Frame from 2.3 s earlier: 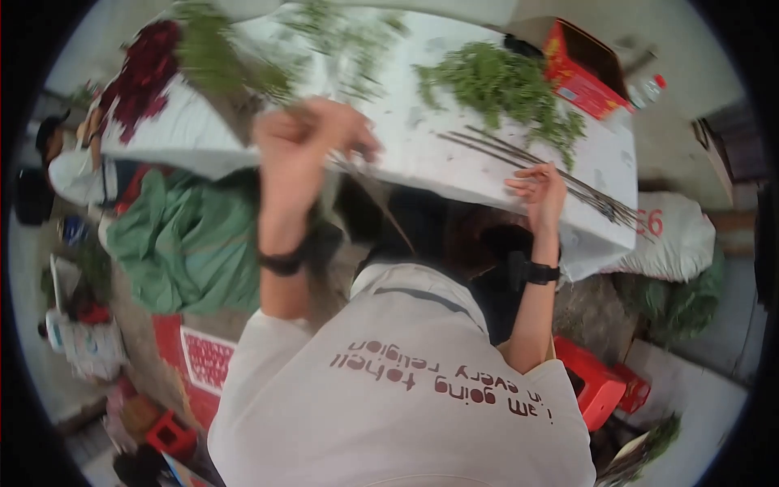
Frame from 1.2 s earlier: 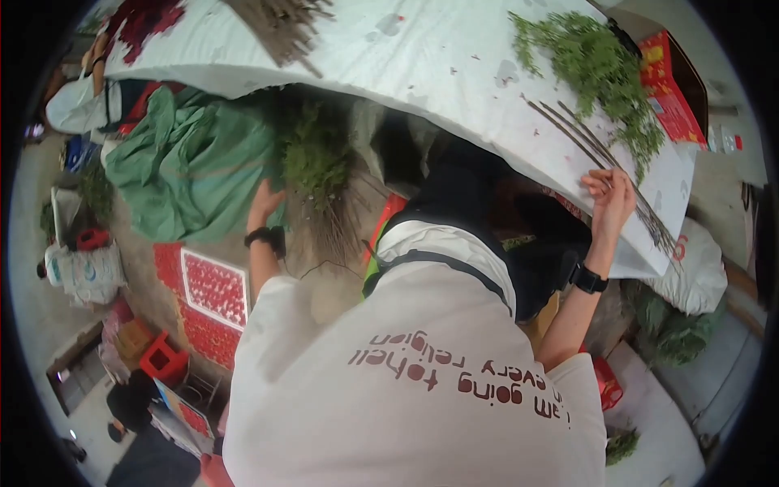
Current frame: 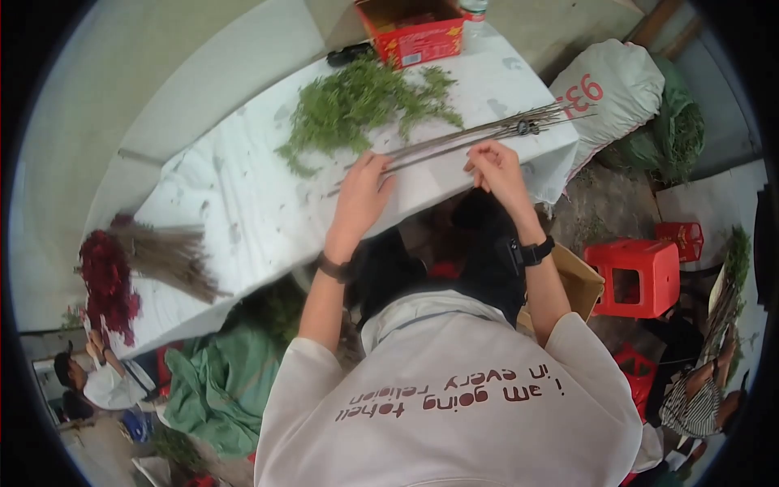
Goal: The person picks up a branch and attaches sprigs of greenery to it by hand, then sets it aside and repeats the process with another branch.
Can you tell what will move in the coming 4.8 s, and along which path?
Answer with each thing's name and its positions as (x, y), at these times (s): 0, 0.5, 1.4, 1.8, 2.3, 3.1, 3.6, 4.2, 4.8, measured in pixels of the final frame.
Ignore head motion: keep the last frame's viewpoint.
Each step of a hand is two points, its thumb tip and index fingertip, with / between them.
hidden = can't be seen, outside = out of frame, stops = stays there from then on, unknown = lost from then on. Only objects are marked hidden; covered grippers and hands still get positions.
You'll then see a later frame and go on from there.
thin brown branch: (450, 149) (441, 147) (533, 186) (538, 187) (415, 202) (423, 196) (432, 193) (430, 203) (437, 198)
left hand: (392, 179)/(390, 168) (392, 170)/(388, 169) (377, 239)/(376, 235) (421, 223)/(423, 213) (407, 181)/(413, 184) (412, 180)/(424, 188) (431, 168)/(436, 171) (432, 167)/(438, 175) (432, 170)/(438, 179)
right hand: (472, 153)/(470, 156) (509, 178)/(505, 180) (616, 138)/(596, 135) (527, 184)/(516, 186) (429, 232)/(428, 225) (460, 115)/(465, 102) (448, 135)/(447, 132) (443, 131)/(449, 131) (438, 134)/(444, 130)

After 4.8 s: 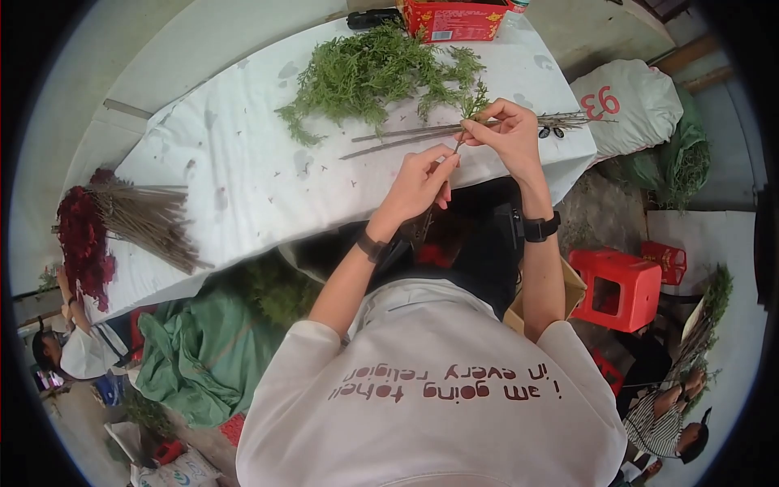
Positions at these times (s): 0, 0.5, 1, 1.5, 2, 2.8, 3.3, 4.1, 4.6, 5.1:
thin brown branch: (441, 183) (435, 180) (430, 182) (441, 180) (432, 164) (427, 156) (431, 159) (435, 167) stops
green sprig: (475, 100) (473, 99) (470, 106) (465, 107) (432, 88) (416, 77) (424, 74) (439, 80) (445, 83) (446, 86)
green sprig: hidden hidden hidden hidden (470, 98) (470, 110) (469, 134) (467, 136) (463, 152) (458, 149)
left hand: (455, 159)/(458, 169) (452, 158)/(454, 171) (449, 157)/(452, 170) (450, 160)/(457, 164) (438, 161)/(444, 163) (430, 150)/(436, 155) (433, 151)/(438, 151) (440, 156)/(444, 158) (441, 163)/(446, 165) (440, 164)/(446, 168)
right hand: (470, 123)/(477, 120) (467, 123)/(477, 123) (462, 127)/(476, 130) (461, 127)/(470, 119) (485, 109)/(492, 100) (482, 127)/(480, 123) (502, 132)/(495, 130) (496, 132)/(490, 129) (489, 136)/(482, 133) (485, 136)/(477, 128)

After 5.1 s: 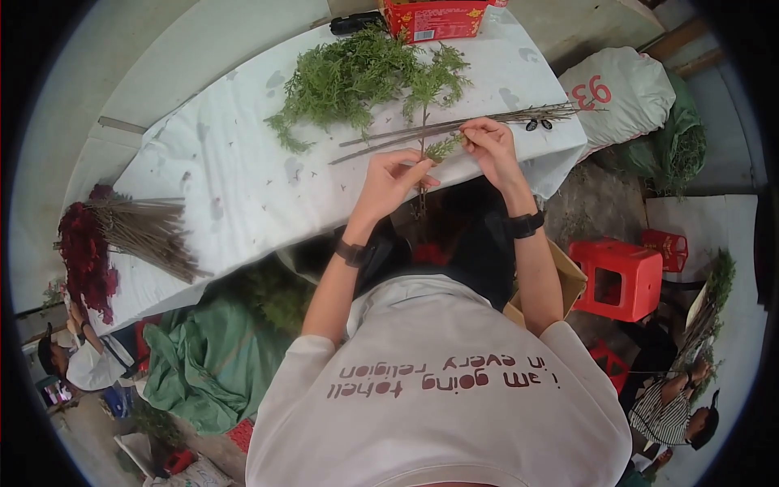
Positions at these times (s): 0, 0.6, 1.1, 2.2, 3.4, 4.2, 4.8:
thin brown branch: (422, 168) (417, 160) (414, 161) (432, 206) (438, 210) (436, 204) (399, 187)
green sprig: (427, 85) (415, 84) (409, 90) (482, 144) (496, 144) (486, 139) (397, 111)
green sprig: (443, 147) (444, 147) (466, 112) (520, 164) (530, 168) (510, 156) (423, 116)
left hand: (425, 163)/(432, 167) (420, 157)/(428, 162) (417, 155)/(431, 166) (449, 191)/(465, 180) (454, 195)/(469, 183) (450, 188)/(460, 185) (401, 169)/(419, 174)
right hand: (469, 133)/(461, 125) (436, 155)/(434, 139) (459, 122)/(456, 105) (485, 174)/(489, 156) (485, 180)/(491, 163) (471, 177)/(471, 157) (443, 200)/(442, 164)

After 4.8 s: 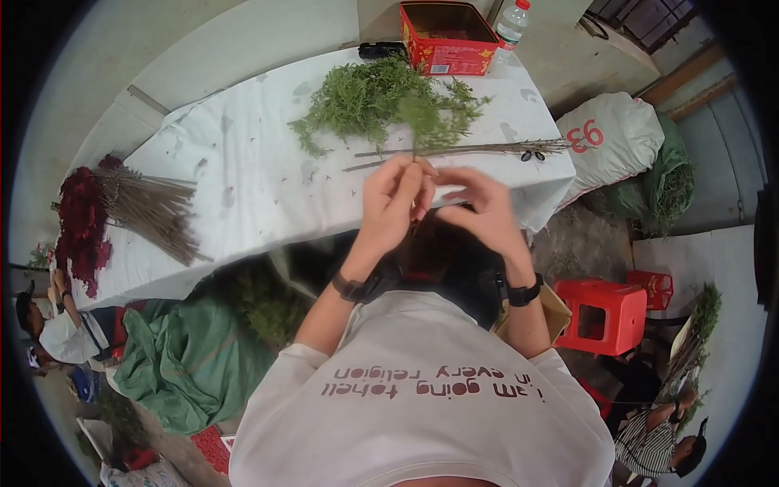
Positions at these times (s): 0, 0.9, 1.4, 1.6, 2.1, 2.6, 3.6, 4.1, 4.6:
thin brown branch: (414, 183) (416, 166) stops
green sprig: (420, 119) (412, 17) (393, 17) (393, 18) (389, 18) (404, 17) (404, 18) (405, 23) (415, 29)
green sprig: (441, 127) (431, 21) (413, 22) (412, 22) (408, 23) (423, 22) (420, 23) (421, 25) (431, 31)
green sprig: hidden hidden (457, 106) (459, 102) (522, 92) (459, 162) (432, 173) (433, 164) (470, 146)
right hand: (449, 200)/(451, 170) (470, 125)/(474, 118) (460, 117)/(469, 115) (463, 111)/(474, 106) (525, 109)/(526, 97) (471, 159)/(468, 146) (447, 173)/(426, 149) (428, 185)/(419, 158) (461, 139)/(451, 133)

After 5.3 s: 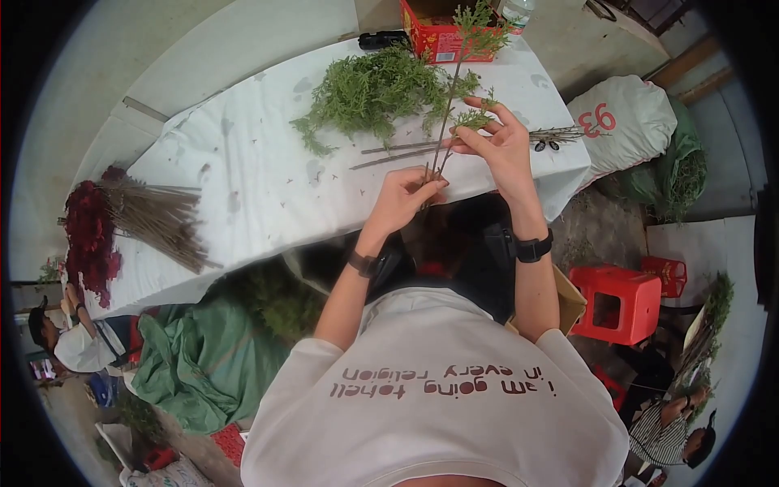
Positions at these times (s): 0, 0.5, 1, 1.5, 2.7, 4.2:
green sprig: (471, 24) (478, 21) (491, 27) (505, 33) (476, 35) (435, 19)
green sprig: (489, 40) (495, 41) (509, 48) (521, 53) (495, 50) (458, 37)
green sprig: (475, 118) (476, 118) (476, 118) (476, 121) (457, 121) (438, 117)
right hand: (463, 129)/(466, 101) (465, 132)/(466, 99) (468, 133)/(464, 103) (469, 137)/(461, 110) (451, 137)/(449, 99) (472, 82)/(470, 74)

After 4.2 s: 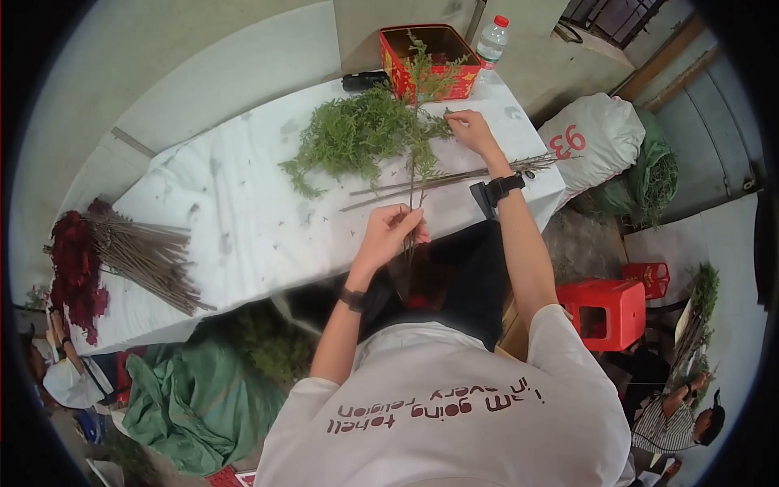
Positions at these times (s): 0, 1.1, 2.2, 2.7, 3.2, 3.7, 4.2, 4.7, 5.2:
thin brown branch: (411, 201) (434, 211) (439, 191) (444, 194) (440, 188) (443, 191) stops
green sprig: (420, 63) (434, 76) (444, 56) (471, 73) (453, 72) hidden hidden hidden hidden
green sprig: (441, 80) (450, 91) (464, 71) (483, 89) (469, 80) hidden hidden hidden hidden
green sprig: (424, 158) (440, 161) (448, 153) (462, 155) (456, 157) (459, 159) (461, 160) stops
green sprig: (439, 124) (515, 155) (465, 187) (470, 178) (476, 183) (473, 178) stops
left hand: (418, 212)/(422, 224) (440, 212)/(443, 223) (445, 200)/(451, 210) (451, 204)/(454, 208) (450, 198)/(451, 202) (451, 200)/(452, 202) stops
right hand: (450, 120)/(448, 112) (522, 156)/(523, 143) (456, 197)/(449, 179) (462, 184)/(460, 175) (464, 184)/(460, 175) (462, 184)/(456, 163) (463, 185)/(459, 164) (464, 186)/(461, 166) (462, 187)/(465, 159)

